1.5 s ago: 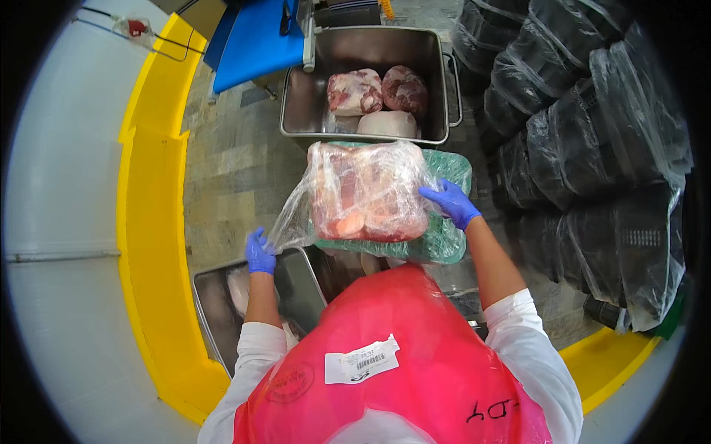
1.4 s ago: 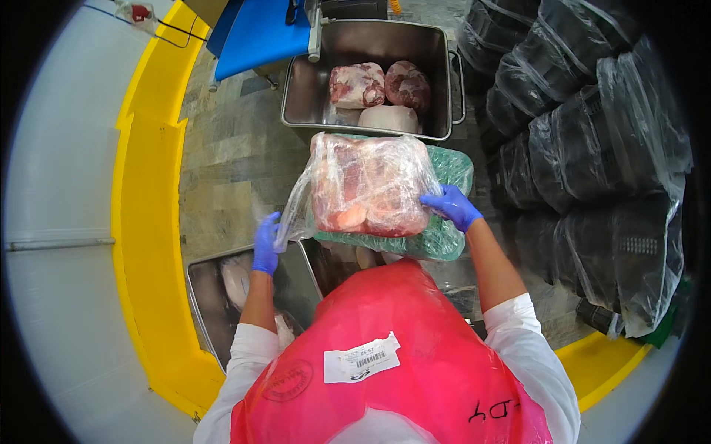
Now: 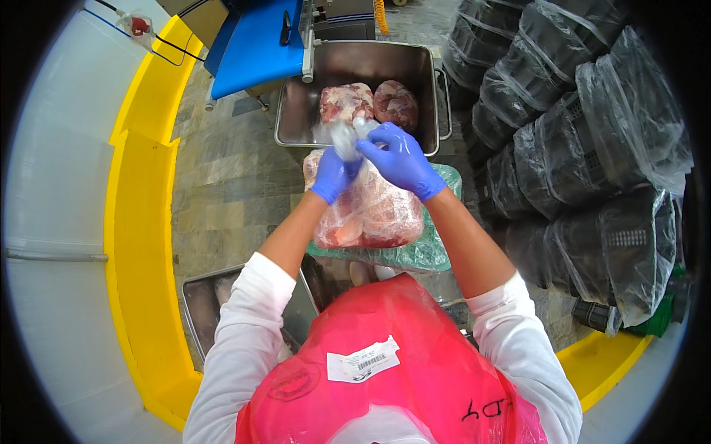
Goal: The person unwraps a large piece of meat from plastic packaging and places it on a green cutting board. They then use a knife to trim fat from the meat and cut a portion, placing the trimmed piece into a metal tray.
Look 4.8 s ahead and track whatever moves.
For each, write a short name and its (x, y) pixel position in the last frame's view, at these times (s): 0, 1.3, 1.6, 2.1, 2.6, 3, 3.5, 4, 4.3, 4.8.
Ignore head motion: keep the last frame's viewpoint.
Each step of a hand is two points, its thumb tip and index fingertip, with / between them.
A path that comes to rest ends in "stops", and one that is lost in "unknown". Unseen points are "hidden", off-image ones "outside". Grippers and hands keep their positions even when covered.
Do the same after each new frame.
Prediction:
large piece of raw meat: (369, 206) (349, 206) (337, 194) (337, 194) (353, 202) (356, 201) stops
clear plastic wrap: (349, 144) (304, 196) (295, 203) (306, 226) (307, 227) (309, 222) (319, 211) (311, 211) (316, 221) (348, 211)
left hand: (363, 155)/(357, 142) (274, 210)/(281, 204) (267, 211)/(279, 208) (312, 249)/(311, 245) (286, 243)/(285, 239) (285, 238)/(286, 234) (289, 237)/(291, 232) (283, 212)/(286, 204) (290, 230)/(292, 224) (346, 195)/(329, 187)
right hand: (362, 146)/(365, 139) (357, 171)/(357, 154) (324, 246)/(326, 243) (297, 280)/(300, 278) (369, 201)/(371, 193) (439, 122)/(445, 128) (409, 138)/(412, 137) (339, 223)/(352, 218) (372, 247)/(385, 248) (386, 265)/(394, 264)

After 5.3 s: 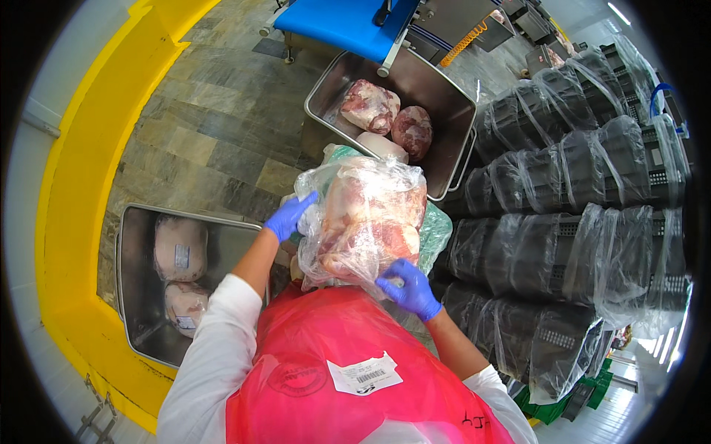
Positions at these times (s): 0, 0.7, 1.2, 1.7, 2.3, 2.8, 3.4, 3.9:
large piece of raw meat: (371, 222) (362, 220) (371, 220) (364, 221) (376, 228) (356, 229) (384, 227) (390, 225)
clear plastic wrap: (344, 220) (326, 215) (337, 215) (348, 224) (358, 223) (325, 232) (275, 225) (298, 236)
left hand: (314, 193)/(321, 196) (306, 217)/(314, 217) (309, 211)/(315, 211) (319, 199)/(319, 198) (330, 211)/(337, 212) (319, 217)/(326, 221) (199, 203)/(204, 203) (262, 240)/(262, 229)
right hand: (382, 280)/(388, 276) (348, 175)/(352, 162) (404, 184)/(409, 186) (397, 224)/(420, 219) (416, 214)/(406, 216) (385, 217)/(361, 220) (423, 240)/(421, 227) (377, 247)/(374, 238)

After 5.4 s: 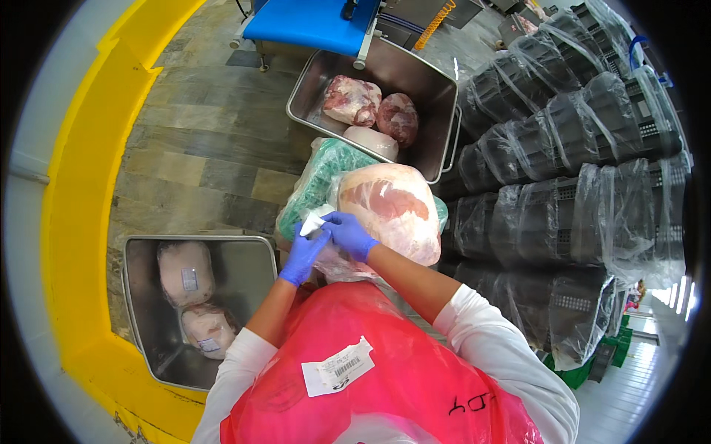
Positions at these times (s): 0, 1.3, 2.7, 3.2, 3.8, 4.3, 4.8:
large piece of raw meat: (391, 213) (385, 215) (352, 228) (397, 206) (411, 204) (405, 209) (405, 209)
clear plastic wrap: (337, 253) (347, 241) (316, 242) (306, 232) (282, 253) (313, 266) (315, 261)
white and blue paper label: (315, 221) (303, 226) (282, 228) hidden hidden (201, 284) (197, 276)
left hand: (325, 227)/(324, 221) (320, 212)/(330, 208) (301, 224)/(301, 220) (211, 247)/(222, 239) (180, 295)/(177, 280) (215, 276)/(217, 270) (211, 271)/(210, 265)
right hand: (321, 225)/(319, 222) (407, 209)/(426, 198) (373, 210)/(364, 196) (428, 209)/(431, 191) (374, 221)/(358, 210) (438, 246)/(440, 242) (429, 258)/(434, 246)

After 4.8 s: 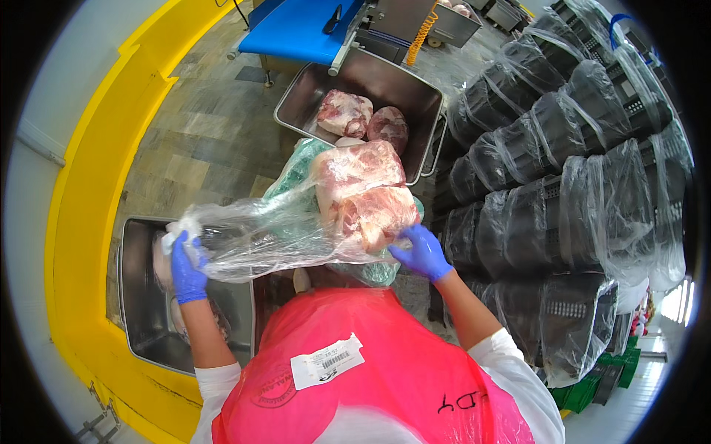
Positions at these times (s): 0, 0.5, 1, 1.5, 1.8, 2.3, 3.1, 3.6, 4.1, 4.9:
clear plastic wrap: (272, 236) (264, 240) (245, 242) (244, 260) (246, 258) (244, 243) (320, 219) (313, 222) (306, 227) (320, 200)
white and blue paper label: (171, 238) (166, 246) (129, 274) (144, 307) (149, 310) (147, 264) hidden hidden hidden hidden
left hand: (183, 235)/(185, 232) (181, 237)/(179, 232) (142, 255)/(144, 247) (155, 288)/(151, 283) (158, 288)/(154, 283) (165, 242)/(152, 229) (302, 243)/(278, 203) (300, 234)/(296, 213) (295, 231)/(277, 220) (297, 156)/(294, 160)
right hand: (391, 249)/(398, 238) (394, 218)/(392, 216) (382, 221)/(391, 216) (360, 196)/(364, 192) (364, 162)/(369, 160) (309, 155)/(304, 137) (335, 186)/(314, 190) (314, 216)/(305, 211) (319, 229)/(318, 213) (360, 129)/(360, 114)

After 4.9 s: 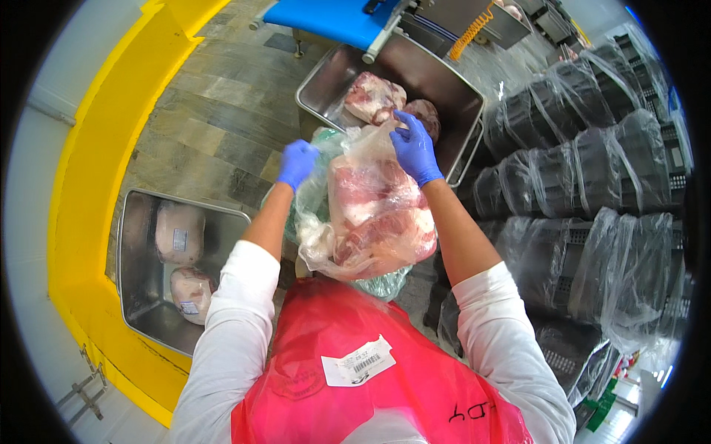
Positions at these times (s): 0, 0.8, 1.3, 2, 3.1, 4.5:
large piece of raw meat: (381, 211) (381, 211) (381, 212) (377, 218) (313, 228) (368, 223)
clear plastic wrap: (333, 205) (343, 221) (342, 221) (352, 214) (284, 235) (339, 272)
left hand: (317, 151)/(313, 152) (327, 230)/(317, 227) (337, 230)/(336, 228) (332, 219)/(335, 213) (259, 229)/(266, 222) (335, 226)/(321, 219)
right hand: (391, 137)/(394, 120) (418, 244)/(418, 238) (377, 238)/(389, 215) (401, 226)/(437, 206) (351, 204)/(331, 205) (379, 309)/(376, 305)

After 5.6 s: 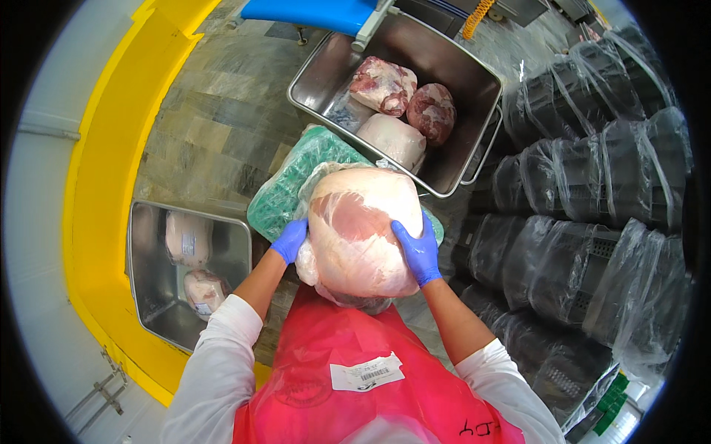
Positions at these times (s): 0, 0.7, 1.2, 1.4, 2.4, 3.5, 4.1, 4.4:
large piece of raw meat: (364, 231) (387, 232) (310, 236) (297, 225) (388, 230) (382, 244) (382, 234) (382, 234)
clear plastic wrap: (322, 258) (339, 278) (250, 276) (242, 253) (316, 286) (358, 252) (327, 240) (334, 260)
left hand: (313, 217)/(323, 220) (342, 218)/(356, 219) (254, 217)/(269, 217) (242, 211)/(256, 211) (308, 284)/(307, 279) (349, 184)/(354, 179) (263, 202)/(265, 200) (290, 192)/(275, 177)
right hand: (393, 224)/(420, 210) (437, 215)/(429, 211) (373, 218)/(350, 216) (347, 215)/(334, 211) (372, 213)/(404, 178) (420, 218)/(438, 201) (372, 281)/(377, 267) (407, 288)/(412, 280)

